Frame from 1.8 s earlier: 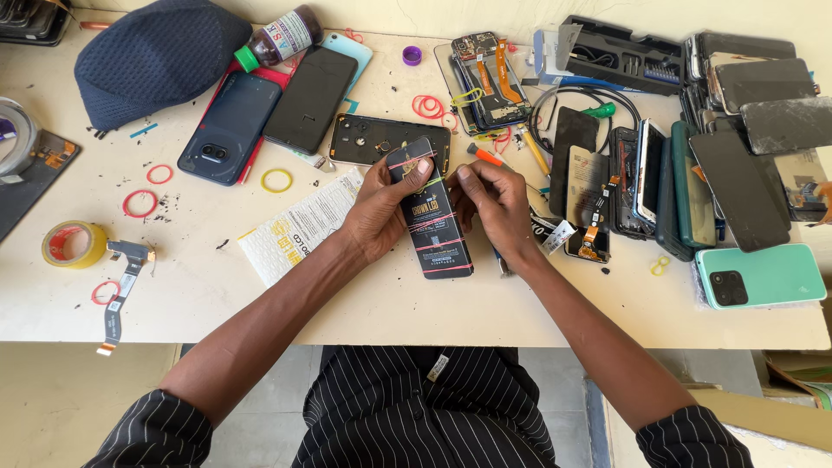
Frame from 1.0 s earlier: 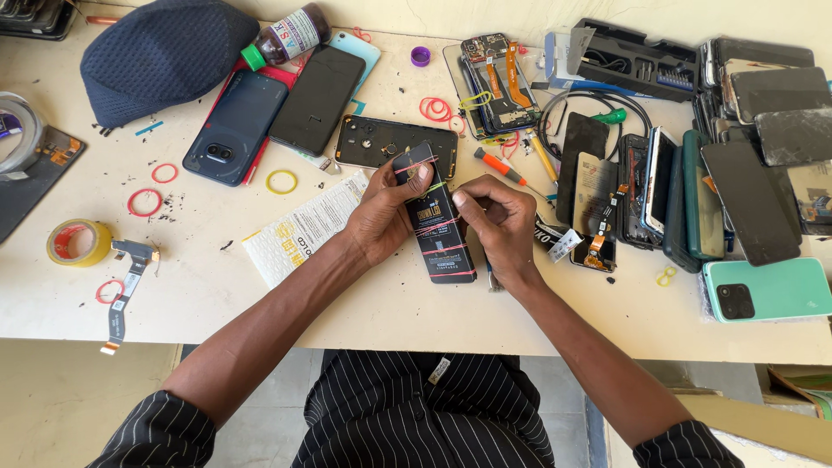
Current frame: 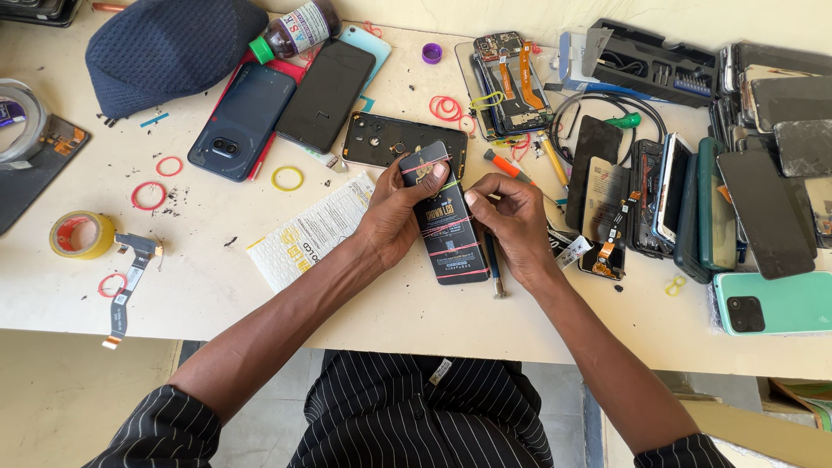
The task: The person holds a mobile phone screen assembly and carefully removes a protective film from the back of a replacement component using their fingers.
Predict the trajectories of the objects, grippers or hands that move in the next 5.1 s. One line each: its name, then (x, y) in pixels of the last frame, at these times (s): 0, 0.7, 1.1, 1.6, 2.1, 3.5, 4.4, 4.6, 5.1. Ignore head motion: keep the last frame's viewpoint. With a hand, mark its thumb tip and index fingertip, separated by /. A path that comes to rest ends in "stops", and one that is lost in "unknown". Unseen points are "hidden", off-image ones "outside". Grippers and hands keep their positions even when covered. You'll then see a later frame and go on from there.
black phone screen assembly with rubber bands: (445, 216) (447, 218) (447, 216) (446, 216) (448, 214) (464, 197) (449, 203) (451, 214) (445, 223)
blue and silver pry tool: (494, 266) (494, 266) (494, 266) (494, 266) (494, 266) (494, 266) (517, 178) hidden hidden
left hand: (442, 169)/(428, 153) (443, 170)/(436, 159) (444, 170)/(434, 157) (444, 169)/(437, 161) (445, 167)/(438, 159) (405, 133)/(451, 151) (421, 151)/(479, 164) (425, 149)/(485, 169) (425, 151)/(484, 173)
right hand: (466, 197)/(469, 204) (468, 199)/(471, 206) (468, 198)/(472, 206) (469, 198)/(470, 204) (468, 196)/(470, 203) (490, 186)/(488, 176) (516, 185)/(520, 169) (504, 159)/(497, 143) (495, 178)/(498, 166)

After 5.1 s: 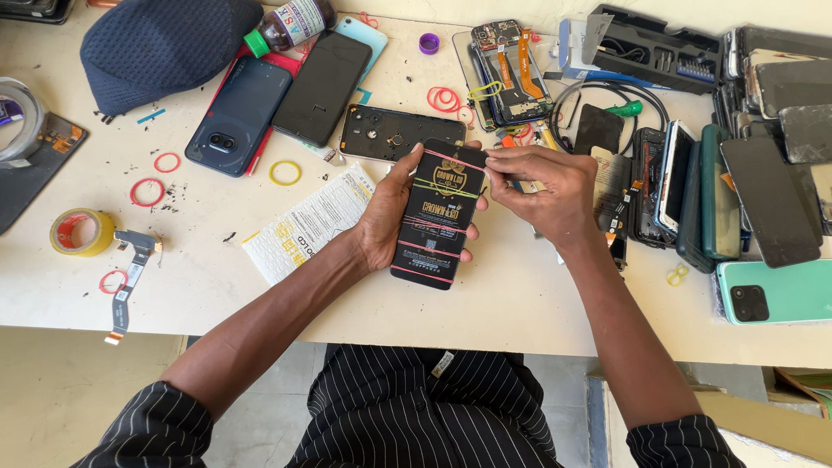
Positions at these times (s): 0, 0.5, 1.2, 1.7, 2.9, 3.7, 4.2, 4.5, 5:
left hand: (418, 142)/(478, 163) (416, 139)/(480, 155) (418, 148)/(471, 151) (409, 141)/(469, 139) (421, 153)/(472, 143) (419, 149)/(469, 137) (396, 138)/(471, 150) (397, 138)/(471, 154) (415, 140)/(463, 128)
right hand: (490, 169)/(492, 156) (490, 168)/(495, 159) (483, 170)/(487, 164) (484, 163)/(483, 155) (483, 158)/(480, 169) (494, 151)/(483, 164) (478, 154)/(462, 140) (480, 153)/(463, 142) (475, 164)/(464, 142)

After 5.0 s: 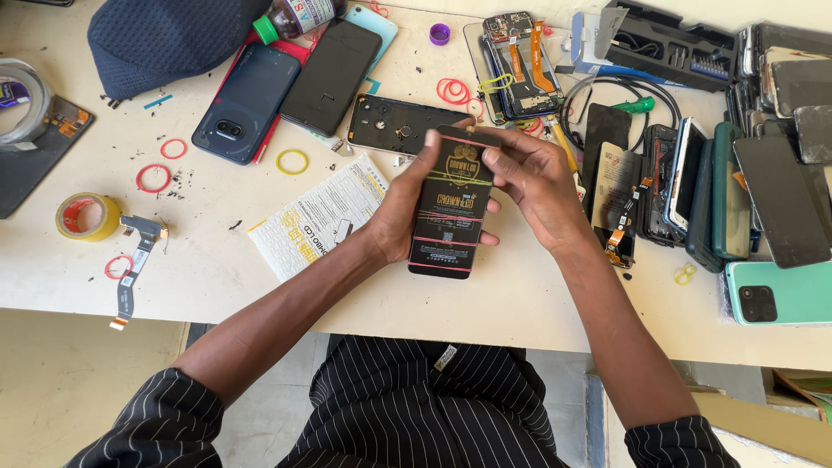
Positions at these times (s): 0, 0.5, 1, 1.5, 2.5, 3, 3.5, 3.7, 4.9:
black phone screen assembly with rubber bands: (454, 203) (464, 207) (466, 208) (452, 191) (437, 184) (442, 190) (444, 189) (441, 186) (450, 194)
left hand: (429, 131)/(478, 120) (485, 199)/(486, 118) (482, 197)/(488, 141) (465, 159)/(460, 133) (442, 153)/(452, 144) (451, 161)/(458, 148) (451, 162)/(461, 146) (452, 158)/(459, 141) (457, 168)/(465, 146)
right hand: (489, 156)/(478, 133) (485, 179)/(491, 145) (490, 174)/(496, 147) (511, 145)/(480, 134) (480, 182)/(468, 163) (482, 174)/(474, 167) (484, 169)/(476, 166) (486, 176)/(478, 164) (488, 166)/(486, 181)

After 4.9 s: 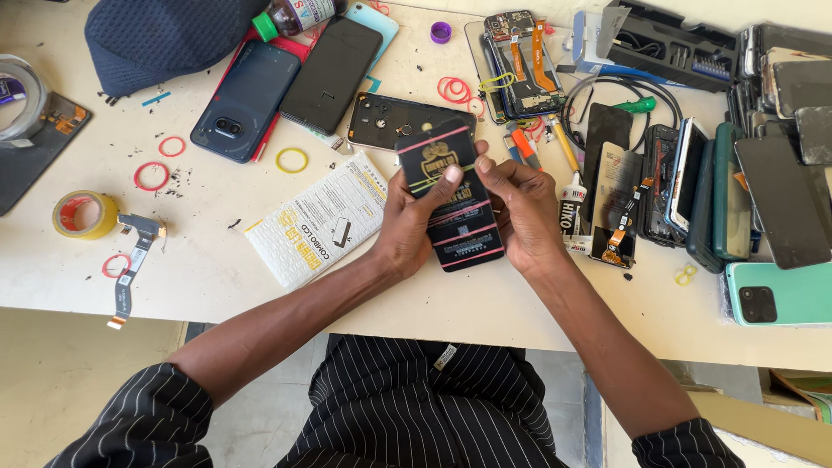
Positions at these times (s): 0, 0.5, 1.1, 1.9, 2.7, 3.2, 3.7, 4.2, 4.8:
black phone screen assembly with rubber bands: (451, 196) (452, 197) (440, 191) (459, 206) (462, 207) (463, 210) (444, 182) (445, 146) (454, 225)
left hand: (458, 170)/(466, 148) (460, 170)/(467, 147) (448, 163)/(458, 145) (468, 181)/(481, 155) (476, 181)/(484, 169) (476, 186)/(485, 174) (443, 143)/(458, 121) (331, 107)/(450, 94) (487, 194)/(511, 179)
right hand: (489, 169)/(487, 184) (485, 164)/(489, 181) (481, 185)/(474, 170) (494, 159)/(484, 159) (498, 150)/(494, 167) (504, 152)/(488, 164) (471, 185)/(459, 157) (483, 181)/(479, 157) (516, 172)/(492, 162)

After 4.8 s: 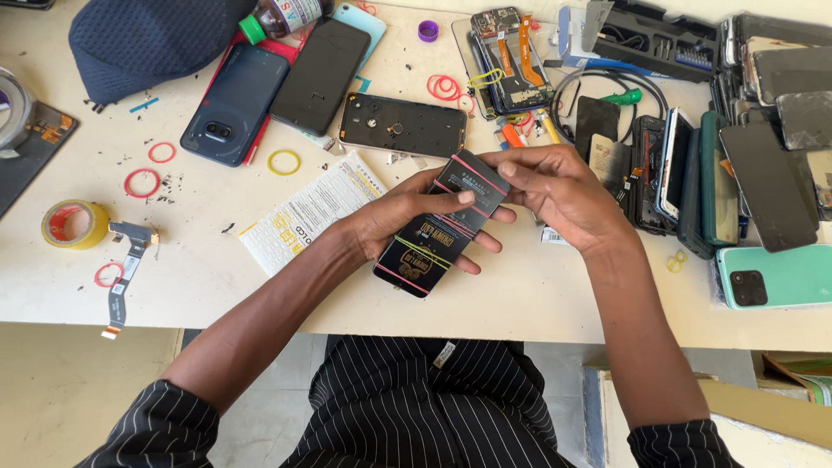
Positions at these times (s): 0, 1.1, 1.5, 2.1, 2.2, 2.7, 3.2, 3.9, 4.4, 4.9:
black phone screen assembly with rubber bands: (442, 224) (434, 230) (434, 236) (440, 235) (436, 236) (440, 240) (435, 237) (434, 241) (439, 243) (442, 253)
left hand: (473, 192)/(496, 176) (469, 181)/(475, 135) (473, 190)/(481, 143) (481, 194)/(491, 149) (479, 192)/(489, 145) (488, 204)/(498, 181) (478, 198)/(494, 149) (481, 210)/(489, 151) (487, 215)/(483, 149) (496, 223)/(501, 188)
right hand: (501, 170)/(476, 160) (494, 175)/(471, 170) (499, 189)/(475, 176) (484, 169)/(483, 183) (501, 182)/(482, 173) (484, 176)/(490, 190) (496, 179)/(479, 184) (496, 191)/(476, 177) (478, 175)/(485, 188) (477, 175)/(499, 196)

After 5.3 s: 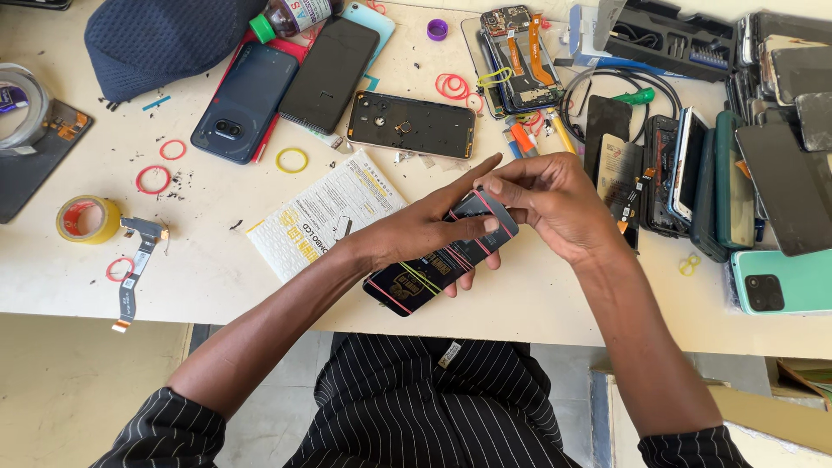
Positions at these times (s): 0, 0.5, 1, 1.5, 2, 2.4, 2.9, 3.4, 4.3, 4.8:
black phone screen assembly with rubber bands: (441, 251) (447, 255) (442, 244) (440, 244) (441, 241) (433, 237) (442, 230) (447, 236) (445, 222) (440, 207)
left hand: (494, 224)/(492, 155) (509, 230)/(506, 209) (495, 219)/(495, 145) (489, 209)/(485, 133) (492, 207)/(493, 131) (478, 193)/(479, 128) (486, 191)/(486, 131) (496, 188)/(495, 149) (475, 175)/(483, 118) (448, 146)/(459, 111)
right hand: (495, 185)/(487, 185) (475, 194)/(506, 205) (501, 175)/(495, 187) (509, 188)/(484, 169) (494, 168)/(492, 185) (506, 182)/(477, 161) (493, 161)/(478, 168) (471, 151)/(476, 165) (502, 146)/(470, 148) (486, 164)/(461, 141)

